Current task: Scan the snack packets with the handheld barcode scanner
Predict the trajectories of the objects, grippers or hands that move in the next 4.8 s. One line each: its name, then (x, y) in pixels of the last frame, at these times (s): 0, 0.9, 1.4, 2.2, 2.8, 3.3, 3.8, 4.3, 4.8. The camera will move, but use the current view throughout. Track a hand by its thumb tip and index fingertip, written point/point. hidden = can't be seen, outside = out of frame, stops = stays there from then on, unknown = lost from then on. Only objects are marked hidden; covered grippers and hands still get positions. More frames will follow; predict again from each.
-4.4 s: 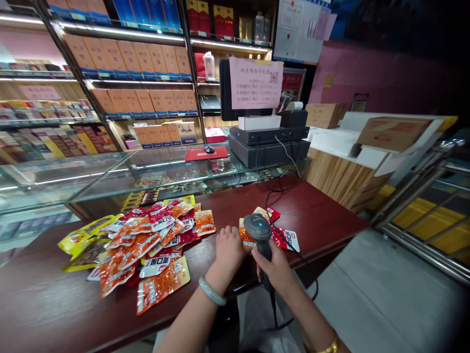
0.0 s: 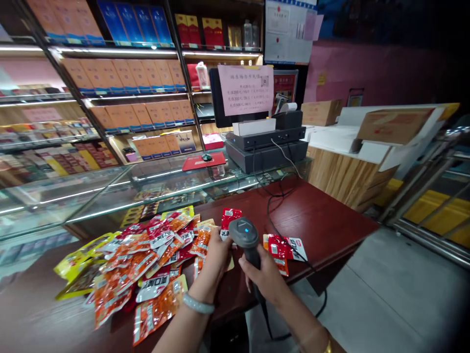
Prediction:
handheld barcode scanner: hidden (230, 248) (250, 250) (282, 254) (248, 262) (245, 263) (255, 261) (283, 253) (240, 232)
small orange snack packet: (279, 265) (279, 265) (279, 265) (279, 265) (279, 265) (279, 265) (279, 265) (248, 241) (213, 214)
red and white snack packet: (230, 221) (210, 249) (222, 246) stops
red and white snack packet: (287, 248) (287, 248) (287, 248) (253, 229) (211, 220) (209, 225) (208, 225) (195, 234) (195, 234)
left hand: (235, 232)/(228, 229) (208, 242)/(198, 231) (268, 253)/(269, 249) (251, 223)/(241, 230) (212, 226)/(205, 240) (207, 228)/(203, 240) (227, 237)/(223, 230) (271, 248)/(268, 247) (229, 223)/(221, 222)

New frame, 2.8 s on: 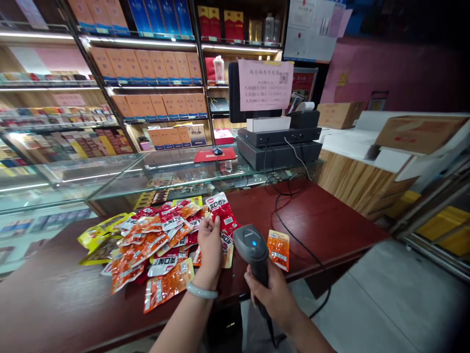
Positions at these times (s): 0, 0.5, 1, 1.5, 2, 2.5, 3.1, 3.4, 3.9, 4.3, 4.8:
handheld barcode scanner: (253, 252) (250, 253) (259, 252) (288, 248) (248, 223) (230, 215) (235, 218) (245, 214) (248, 222) (254, 226) (249, 224)
small orange snack packet: (278, 249) (278, 249) (278, 249) (254, 226) (227, 201) (203, 204) (209, 203) (263, 207) stops
red and white snack packet: (230, 231) (230, 231) (230, 231) (230, 231) (230, 231) (230, 231) (230, 231) (232, 231) (234, 231) (231, 218) (231, 213)
red and white snack packet: (220, 210) (218, 214) (217, 214) (204, 220) stops
left hand: (221, 216)/(212, 228) (215, 217)/(210, 228) (233, 228)/(229, 222) (275, 243)/(273, 242) (237, 214)/(229, 213) (223, 216)/(216, 215) (228, 216)/(219, 214) (242, 227)/(241, 215) (233, 236)/(221, 232) (231, 219)/(223, 220) (233, 219)/(222, 220)
right hand: (242, 272)/(249, 274) (240, 273)/(248, 275) (253, 272)/(258, 268) (278, 264)/(283, 268) (240, 241)/(247, 240) (223, 229)/(226, 229) (230, 230)/(233, 233) (237, 226)/(237, 224) (242, 233)/(243, 228) (248, 239)/(246, 234) (241, 236)/(242, 234)

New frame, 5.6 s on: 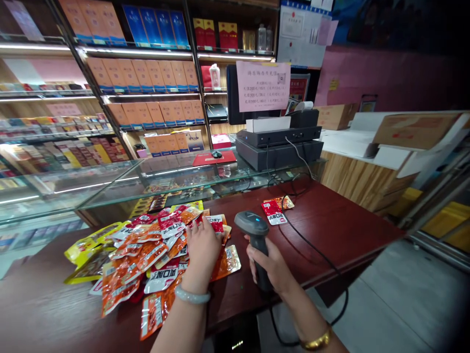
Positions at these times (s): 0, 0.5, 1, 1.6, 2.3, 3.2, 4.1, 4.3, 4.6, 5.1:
red and white snack packet: (214, 225) (230, 225) (233, 221) (238, 228) (245, 238) (235, 218) (276, 220) stops
small orange snack packet: hidden hidden (219, 223) (219, 223) (219, 223) (219, 223) (220, 223) (227, 221) (224, 213) (240, 211)
left hand: (221, 232)/(204, 218) (234, 235)/(225, 227) (236, 236)/(236, 224) (243, 237)/(245, 237) (244, 244)/(239, 236) (235, 227)/(230, 222) (227, 228)/(212, 230) (227, 228)/(216, 227) (219, 220)/(216, 217) (232, 225)/(233, 225)

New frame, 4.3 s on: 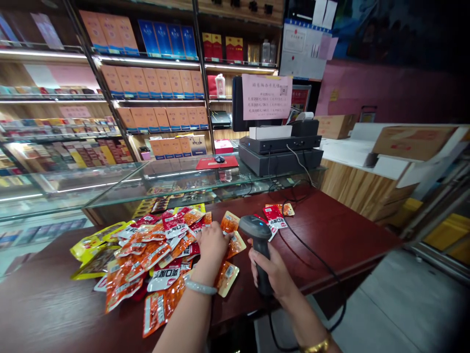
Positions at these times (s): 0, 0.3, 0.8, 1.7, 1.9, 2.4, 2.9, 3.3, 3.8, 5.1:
small orange snack packet: (229, 224) (227, 216) (242, 214) hidden hidden hidden hidden (263, 221) stops
small orange snack packet: (234, 245) (234, 245) (234, 245) (234, 245) (244, 243) (235, 224) (243, 216) (246, 212) stops
small orange snack packet: (225, 278) (225, 278) (225, 278) (225, 278) (225, 278) (225, 278) (225, 278) (225, 278) (233, 228) (229, 228)
left hand: (228, 231)/(217, 229) (221, 222)/(218, 220) (233, 228)/(235, 228) unknown

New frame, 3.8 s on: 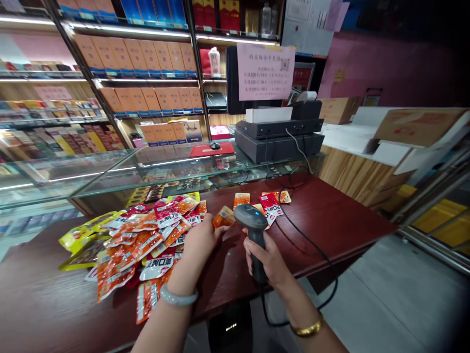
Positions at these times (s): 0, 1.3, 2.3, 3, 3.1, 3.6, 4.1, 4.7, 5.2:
handheld barcode scanner: (253, 226) (251, 226) (251, 227) (209, 203) (208, 200) (219, 198) (216, 201) stops
small orange snack packet: (224, 219) (222, 217) (263, 217) stops
small orange snack packet: hidden (186, 205) (186, 205) (186, 205) (186, 205) (185, 203) (186, 197) (184, 193) (186, 193)
left hand: (223, 229)/(214, 226) (223, 226)/(216, 223) (217, 224)/(220, 215) (188, 208)/(180, 207) (187, 209)/(177, 208) (191, 212)/(179, 210) (186, 202)/(183, 197) (178, 190)/(177, 197) (203, 202)/(201, 200)
right hand: (247, 240)/(244, 234) (245, 242)/(242, 236) (244, 242)/(247, 243) (203, 214)/(207, 209) (202, 212)/(207, 208) (213, 209)/(217, 206) (211, 213)/(214, 209) stops

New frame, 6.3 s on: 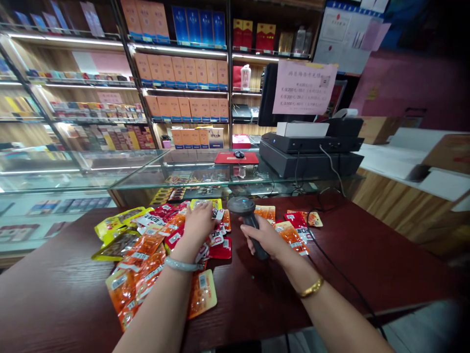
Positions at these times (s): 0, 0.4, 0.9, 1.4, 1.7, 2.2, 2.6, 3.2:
red and white snack packet: (217, 216) (221, 217) (217, 200) (218, 201) (203, 202) (211, 197) (216, 197) (219, 200)
left hand: (218, 218)/(216, 205) (217, 218)/(216, 216) (211, 199)/(213, 206) (215, 201)/(213, 201) (192, 189)/(216, 194) (209, 194)/(206, 199) (218, 200)/(213, 198) (223, 201)/(219, 202)

